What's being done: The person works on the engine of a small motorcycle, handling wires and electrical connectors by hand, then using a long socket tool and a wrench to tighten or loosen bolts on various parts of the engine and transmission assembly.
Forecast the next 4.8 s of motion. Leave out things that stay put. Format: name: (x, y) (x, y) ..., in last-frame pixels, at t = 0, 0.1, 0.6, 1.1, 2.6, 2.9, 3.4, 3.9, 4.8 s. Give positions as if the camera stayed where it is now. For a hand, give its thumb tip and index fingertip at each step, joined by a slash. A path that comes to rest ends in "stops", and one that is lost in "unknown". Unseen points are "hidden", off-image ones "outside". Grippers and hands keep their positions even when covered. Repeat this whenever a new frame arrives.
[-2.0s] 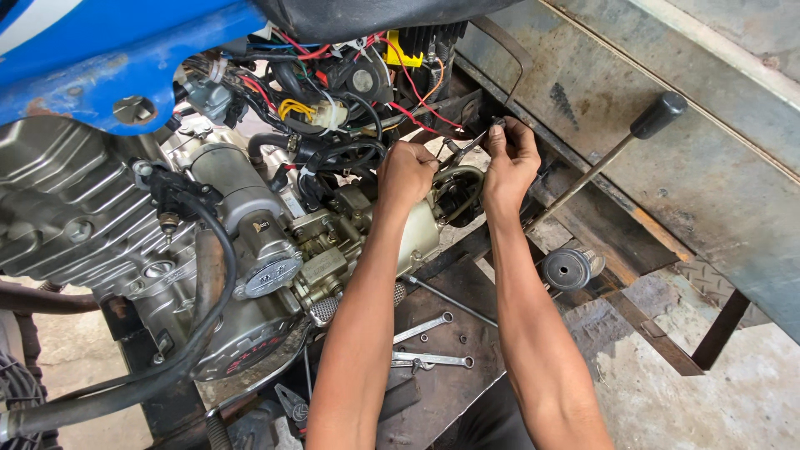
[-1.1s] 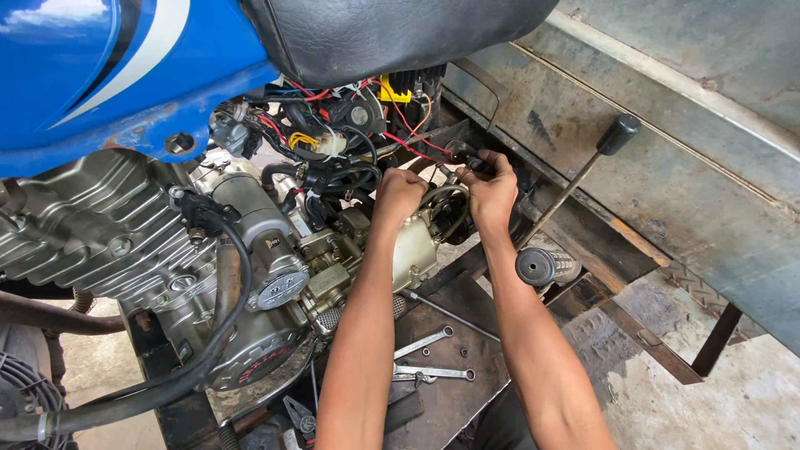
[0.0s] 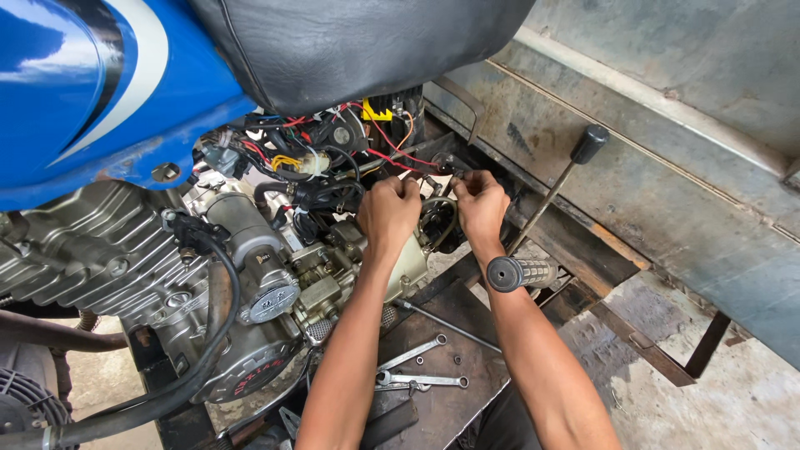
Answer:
long T-handle socket wrench: (472, 336) (472, 336) (472, 336) (472, 336) (619, 293) (542, 253) (533, 243) stops
left hand: (408, 182)/(411, 201) (437, 180)/(433, 200) (456, 174)/(452, 162) (454, 170)/(459, 164) (434, 173)/(466, 164) (438, 176)/(464, 168) (438, 176)/(465, 167) (439, 176)/(467, 166) (440, 174)/(444, 169)
right hand: (453, 180)/(463, 178) (458, 180)/(463, 178) (461, 176)/(462, 179) (463, 245)/(465, 230) (666, 362)/(662, 332) (581, 300)/(585, 285) (590, 283)/(569, 254) (565, 276)/(571, 283) (560, 306)/(559, 250)

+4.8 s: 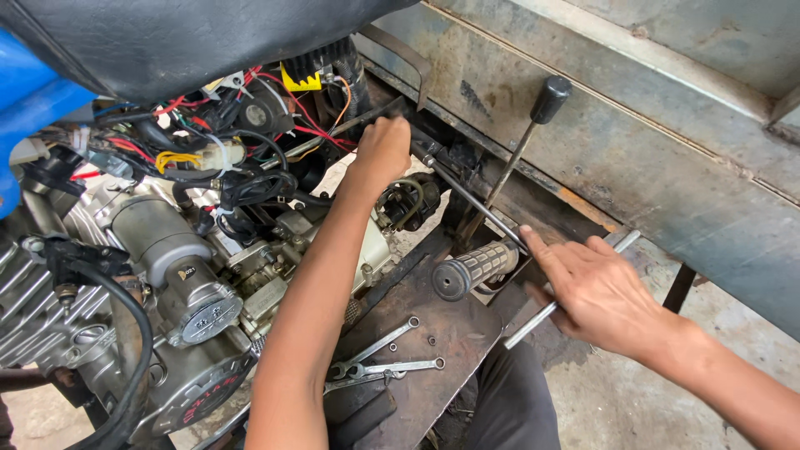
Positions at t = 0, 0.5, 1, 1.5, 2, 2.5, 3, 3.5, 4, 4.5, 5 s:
long T-handle socket wrench: (495, 221) (518, 220) (573, 255) (507, 398) (467, 330) (444, 315) (451, 328) stops
left hand: (394, 148)/(398, 142) (400, 157)/(393, 145) (391, 156)/(390, 148) (399, 151)/(385, 153) (402, 152)/(393, 142) (415, 161)/(400, 160) (414, 158)/(394, 164) (413, 146)/(414, 154) (363, 177)/(366, 185) (366, 188)/(369, 179) (382, 177)/(384, 175)
right hand: (530, 287)/(525, 229) (561, 263)/(548, 230) (616, 320)/(606, 284) (594, 425)/(596, 408) (497, 370)/(490, 349) (494, 364)/(458, 327) (590, 240)/(564, 219) (423, 156)/(418, 127) (409, 144)/(424, 131) (418, 137)/(424, 133) (397, 162)/(416, 142)

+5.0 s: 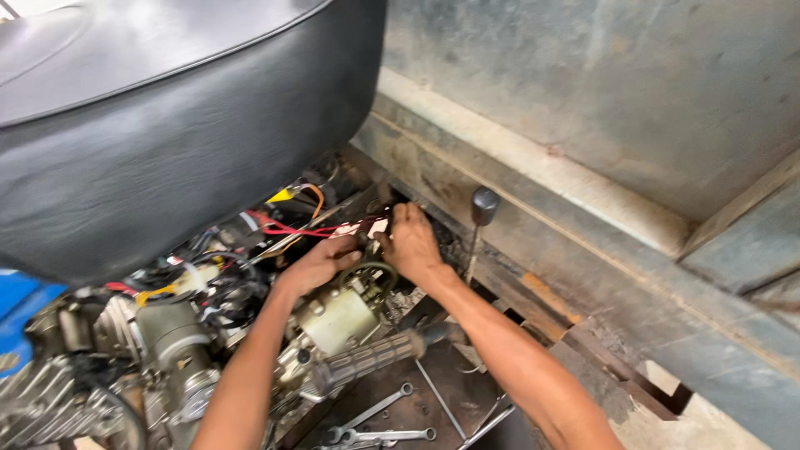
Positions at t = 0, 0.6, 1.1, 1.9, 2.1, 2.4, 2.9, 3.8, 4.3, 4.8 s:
long T-handle socket wrench: (441, 401) (441, 401) (441, 401) (441, 401) (426, 379) (429, 378) (436, 356) (454, 303) (457, 308) (452, 319)
dark metal linkage bar: (364, 231) (384, 227) (387, 229) hidden hidden hidden hidden hidden hidden hidden
left hand: (363, 251)/(368, 246) (355, 231)/(364, 238) (357, 233)/(368, 240) (385, 231)/(380, 215) (382, 236)/(375, 229) (392, 227)/(377, 232) (385, 232)/(375, 223) (383, 229)/(383, 229) (386, 230)/(386, 227) (386, 231)/(384, 223)
right hand: (376, 236)/(395, 216) (367, 249)/(394, 220) (376, 245)/(397, 217) (477, 375)/(473, 382) (435, 414)/(448, 396) (449, 405)/(451, 399) unknown

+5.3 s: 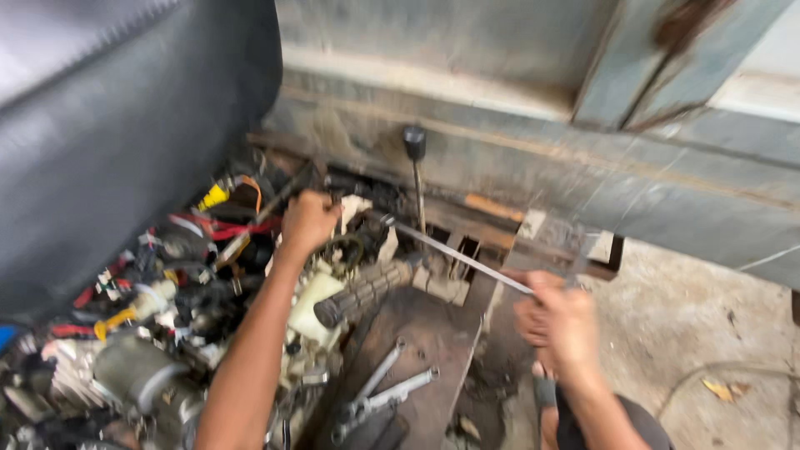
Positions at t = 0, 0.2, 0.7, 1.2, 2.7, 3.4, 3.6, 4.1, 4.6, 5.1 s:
long T-handle socket wrench: (475, 264) (568, 329) (553, 368) (458, 334) (436, 329) stops
left hand: (343, 207)/(333, 217) (336, 202)/(327, 210) (358, 370)/(352, 385) (415, 357)/(420, 350) (329, 181)/(316, 187) (333, 177)/(302, 185) (332, 180)/(304, 188) (334, 179)/(308, 188) (337, 174)/(301, 185) (334, 181)/(301, 188)
right hand: (532, 278)/(507, 276) (664, 367)/(630, 346) (634, 390)/(599, 385) (512, 350)/(501, 353) (521, 328)/(503, 329) (512, 333)/(500, 329) stops

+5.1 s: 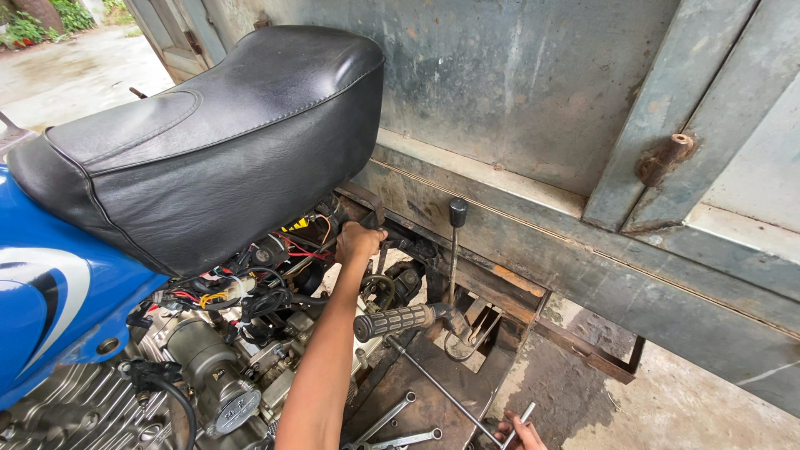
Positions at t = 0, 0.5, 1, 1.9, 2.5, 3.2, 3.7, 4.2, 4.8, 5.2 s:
long T-handle socket wrench: (444, 390) (444, 390) (446, 390) (444, 389) (440, 386) (459, 354) (478, 320) (453, 302) (460, 304) (446, 300)
left hand: (387, 234)/(359, 235) (386, 233)/(374, 241) (380, 234)/(381, 236) (377, 237)/(374, 244) (379, 232)/(377, 241) (382, 236)/(384, 240) (389, 230)/(368, 241) (387, 230)/(372, 243) (383, 233)/(376, 245) (375, 241)/(384, 237)
right hand: (518, 417)/(507, 413) (514, 415)/(504, 411) (514, 414)/(504, 410) (512, 418)/(520, 413) (484, 424)/(489, 427) unknown

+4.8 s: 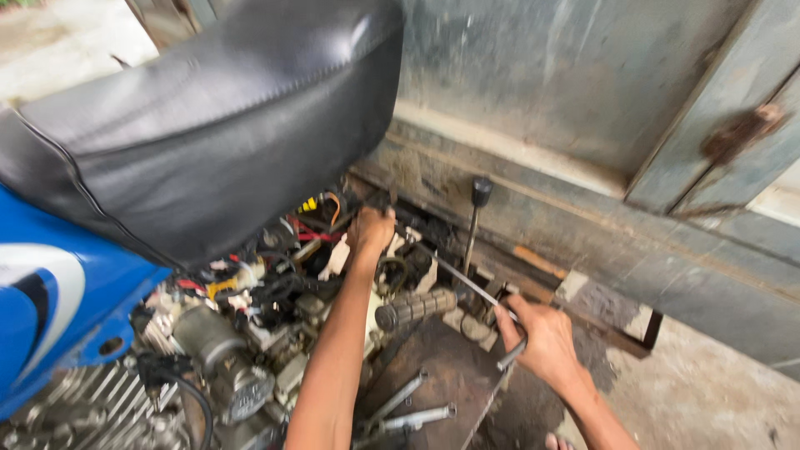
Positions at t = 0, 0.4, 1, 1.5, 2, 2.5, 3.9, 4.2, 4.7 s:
silver combination wrench: (398, 397) (398, 397) (417, 384) hidden hidden hidden hidden hidden (394, 251)
left hand: (391, 212)/(383, 224) (383, 221)/(392, 216) (420, 391)/(407, 369) (376, 314)/(385, 324) (372, 231)/(378, 225) (376, 225)/(387, 236) (396, 216)/(392, 225) (386, 236)/(385, 233) (377, 218)/(373, 218)

